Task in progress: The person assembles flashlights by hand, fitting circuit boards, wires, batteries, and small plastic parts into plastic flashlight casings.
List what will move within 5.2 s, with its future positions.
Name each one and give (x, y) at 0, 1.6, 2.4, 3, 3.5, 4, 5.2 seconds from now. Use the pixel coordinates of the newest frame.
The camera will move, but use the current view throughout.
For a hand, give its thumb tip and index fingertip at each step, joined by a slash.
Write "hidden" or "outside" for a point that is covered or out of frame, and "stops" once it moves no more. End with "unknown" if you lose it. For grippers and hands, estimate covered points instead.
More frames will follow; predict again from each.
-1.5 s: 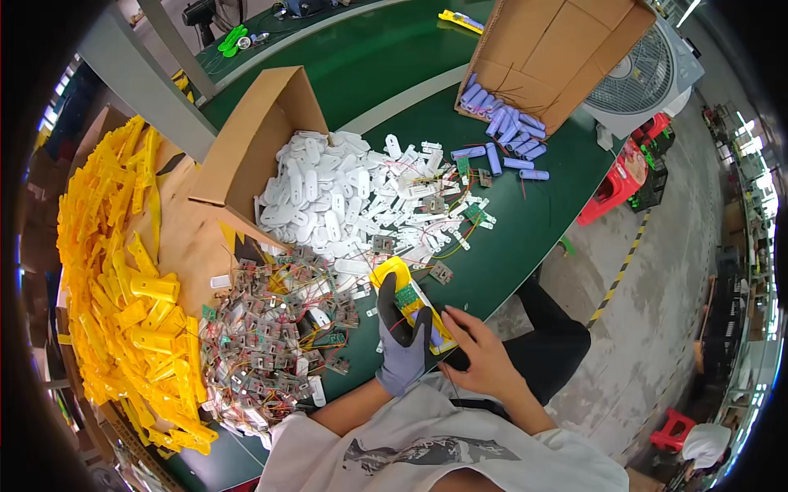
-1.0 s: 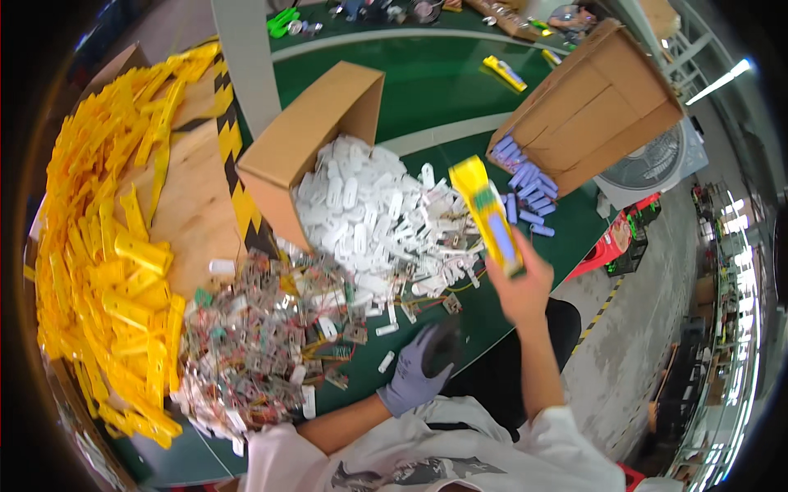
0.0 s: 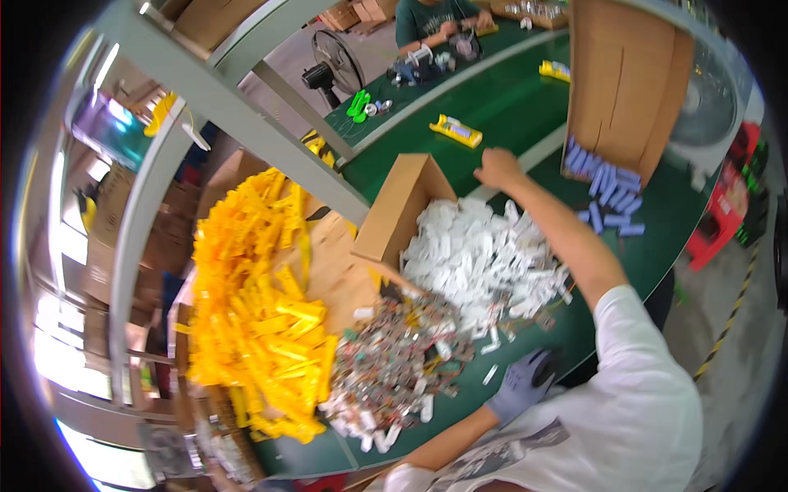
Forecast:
yellow flashlight casing: hidden (334, 397) (487, 349) (475, 356) (360, 295) (412, 279) (327, 287)
green circuit board with wires and white LED piece: hidden hidden (512, 227) (539, 236) (473, 269) (493, 232) (493, 299)
left hand: (549, 373)/(550, 353) (340, 411)/(336, 380) (515, 370)/(494, 341) (502, 372)/(480, 349) (439, 291)/(367, 264) (433, 282)/(424, 260) (352, 288)/(331, 273)
right hand: (475, 173)/(487, 161) (507, 229)/(513, 217) (518, 224)/(520, 217) (543, 239)/(531, 207) (484, 283)/(464, 252) (483, 254)/(483, 207) (513, 313)/(463, 281)

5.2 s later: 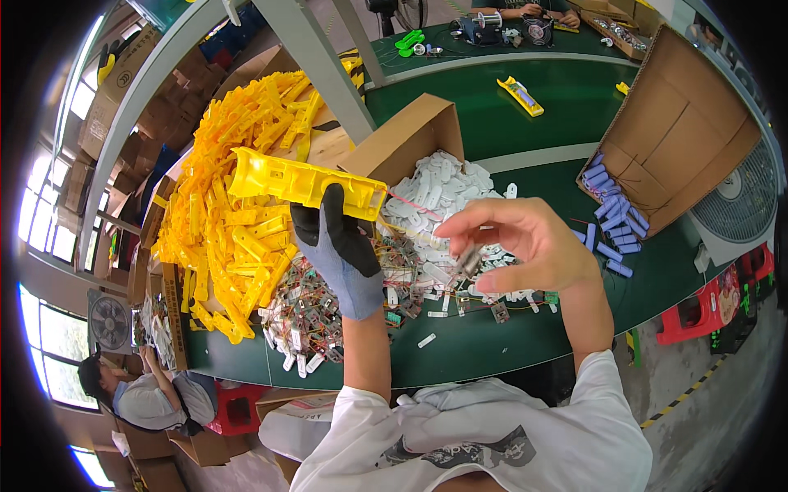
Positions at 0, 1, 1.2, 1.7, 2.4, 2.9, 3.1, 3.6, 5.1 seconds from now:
yellow flashlight casing: (309, 186) (458, 215) (463, 209) (460, 206) (448, 202) (450, 206) (451, 206) (450, 206) (456, 174)
green circuit board with wires and white LED piece: (467, 260) (474, 191) (478, 185) (470, 184) (452, 181) (449, 185) (449, 184) (448, 186) (422, 171)
left hand: (333, 194)/(319, 174) (452, 237)/(448, 184) (446, 228)/(468, 182) (438, 198)/(452, 178) (431, 185)/(449, 181) (432, 197)/(443, 181) (432, 196)/(447, 183) (431, 199)/(444, 190) (350, 193)/(347, 178)
right hand: (481, 284)/(444, 227) (479, 181)/(475, 175) (482, 175)/(480, 169) (471, 176)/(473, 171) (472, 178)/(475, 185) (465, 180)/(477, 198) (465, 180)/(479, 200) (462, 180)/(481, 203) (499, 200)/(490, 149)

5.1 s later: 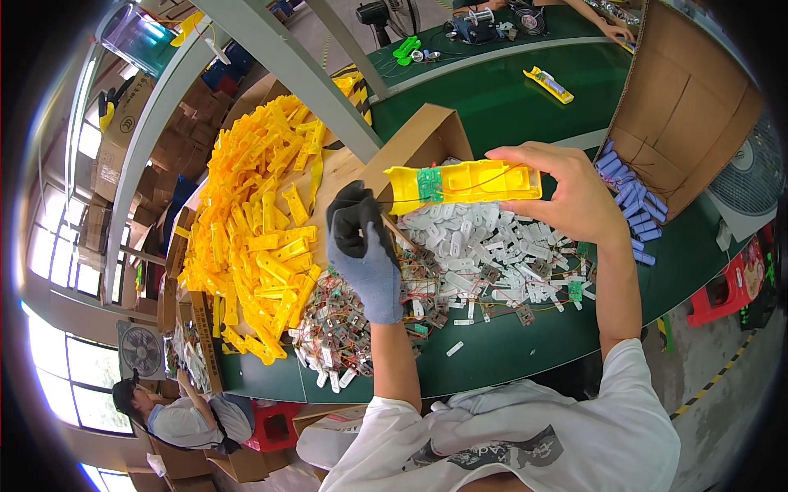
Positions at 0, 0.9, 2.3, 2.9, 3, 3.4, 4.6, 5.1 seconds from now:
yellow flashlight casing: (463, 183) (508, 222) (465, 238) (469, 222) (469, 217) (445, 224) (529, 344) (535, 344)
green circuit board with wires and white LED piece: (430, 184) hidden hidden hidden hidden (411, 258) (508, 356) (509, 355)
purple battery with wires: (593, 226) (593, 226) (593, 226) (593, 226) (593, 226) (593, 226) (535, 342) (552, 327)
left hand: (362, 213)/(359, 199) (473, 238)/(469, 227) (436, 262)/(416, 257) (452, 250)/(438, 239) (446, 245)/(433, 235) (430, 247)/(418, 242) (519, 356)/(518, 346) (518, 357)/(518, 348)
right hand: (509, 204)/(494, 154) (546, 239)/(519, 191) (505, 231)/(491, 199) (513, 212)/(500, 178) (522, 188)/(511, 157) (542, 163)/(544, 152) (549, 343)/(538, 330) (560, 332)/(556, 316)

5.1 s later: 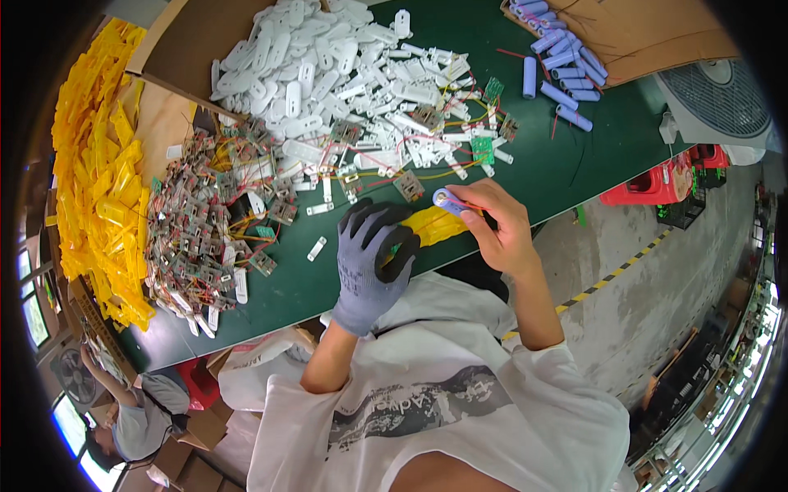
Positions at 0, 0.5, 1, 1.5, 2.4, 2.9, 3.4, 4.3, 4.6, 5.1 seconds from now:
yellow flashlight casing: (428, 226) (421, 229) (421, 229) (421, 218) (340, 255) (348, 246) (362, 237) stops
green circuit board with wires and white LED piece: (395, 246) (397, 244) (395, 245) (398, 217) (335, 235) (337, 224) (350, 220) (352, 214) stops
purple battery with wires: (452, 203) (438, 223) (441, 223) (447, 216) (359, 290) (362, 275) (370, 270) (384, 262) (383, 262) hidden
small white plastic switch piece: hidden hidden hidden hidden (374, 59) (370, 63) (379, 227) (384, 212) (370, 203) (369, 209)
left hand: (409, 246)/(405, 235) (407, 243)/(407, 231) (408, 241)/(406, 227) (397, 313)/(394, 306) (354, 260)/(327, 223) (346, 232)/(334, 199) (360, 216)/(353, 199) (354, 212)/(345, 195) (354, 215)/(342, 198) (356, 217)/(348, 201)
right hand: (464, 210)/(456, 187) (446, 229)/(438, 213) (450, 226)/(440, 208) (450, 234)/(446, 184) (374, 71)/(374, 57) (367, 81)/(380, 67) (378, 238)/(383, 224) (374, 206)/(378, 214) (367, 220)/(361, 192) (376, 226)/(362, 199)

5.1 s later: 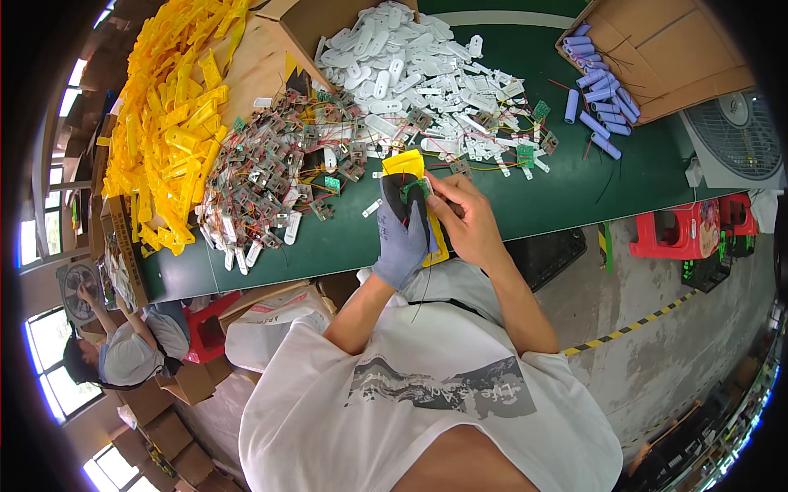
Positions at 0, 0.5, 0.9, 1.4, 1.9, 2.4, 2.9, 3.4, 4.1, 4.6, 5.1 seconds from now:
yellow flashlight casing: (419, 209) (426, 216) (449, 215) (456, 220) (442, 220) (406, 186) (405, 206) (394, 213) (378, 218) (465, 151) outside
green circuit board with wires and white LED piece: (414, 191) (422, 193) (439, 196) (446, 201) (419, 183) (392, 165) (407, 192) (404, 196) (389, 197) (466, 119) hidden
purple battery with wires: hidden hidden hidden hidden hidden (432, 197) (454, 217) (456, 218) (447, 223) (514, 154) hidden
small white plastic switch piece: (428, 187) (437, 191) (453, 193) (460, 198) hidden hidden hidden hidden hidden hidden hidden
left hand: (415, 193)/(410, 179) (429, 199)/(421, 182) (445, 201)/(436, 181) (453, 212)/(447, 191) (442, 210)/(437, 193) (401, 180)/(373, 160) (400, 212)/(373, 159) (408, 211)/(378, 145) (368, 218)/(377, 164) (413, 157)/(420, 122) (465, 257)/(467, 212)
right hand: (431, 202)/(424, 178) (441, 206)/(435, 177) (459, 210)/(452, 178) (466, 215)/(459, 185) (461, 213)/(455, 178) (433, 238)/(447, 175) (435, 238)/(452, 185) (432, 246)/(442, 191) (424, 248)/(444, 202) (494, 180)/(516, 138) outside

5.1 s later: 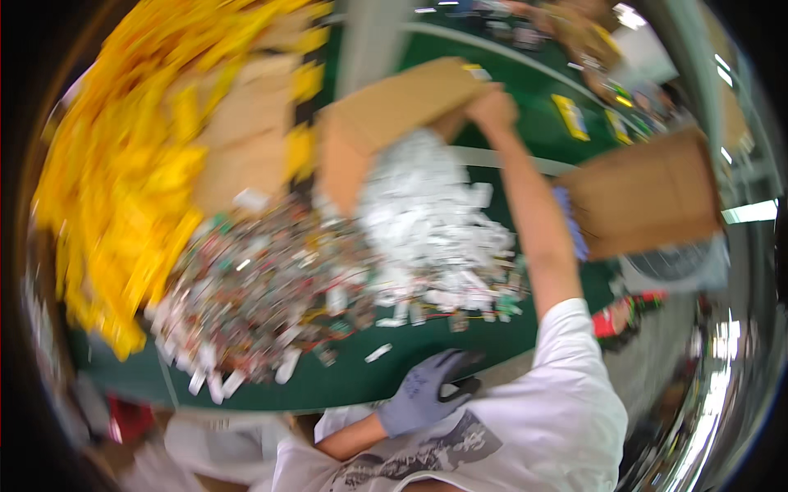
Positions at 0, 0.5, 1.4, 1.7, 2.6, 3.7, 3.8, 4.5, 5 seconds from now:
yellow flashlight casing: (477, 74) (489, 78) (522, 92) stops
yellow flashlight casing: hidden hidden hidden (109, 161) (449, 281) (471, 132) (473, 135) (483, 156) (500, 163)
white LED piece with wires and circuit board: hidden hidden hidden hidden (487, 228) (519, 243) (519, 250) (519, 219) (525, 247)
left hand: (468, 388)/(472, 353) (198, 309)/(182, 283) (143, 160)/(116, 156) (97, 145)/(100, 147) (451, 274)/(449, 238) (491, 139)/(464, 98) (493, 142)/(467, 100) (502, 159)/(480, 105) (502, 142)/(491, 116)
right hand: (470, 91)/(492, 93) (557, 85)/(562, 72) (664, 478)/outside (670, 480)/outside (494, 240)/(504, 233) (520, 254)/(531, 249) (521, 258)/(532, 254) (518, 224)/(528, 186) (520, 262)/(500, 192)

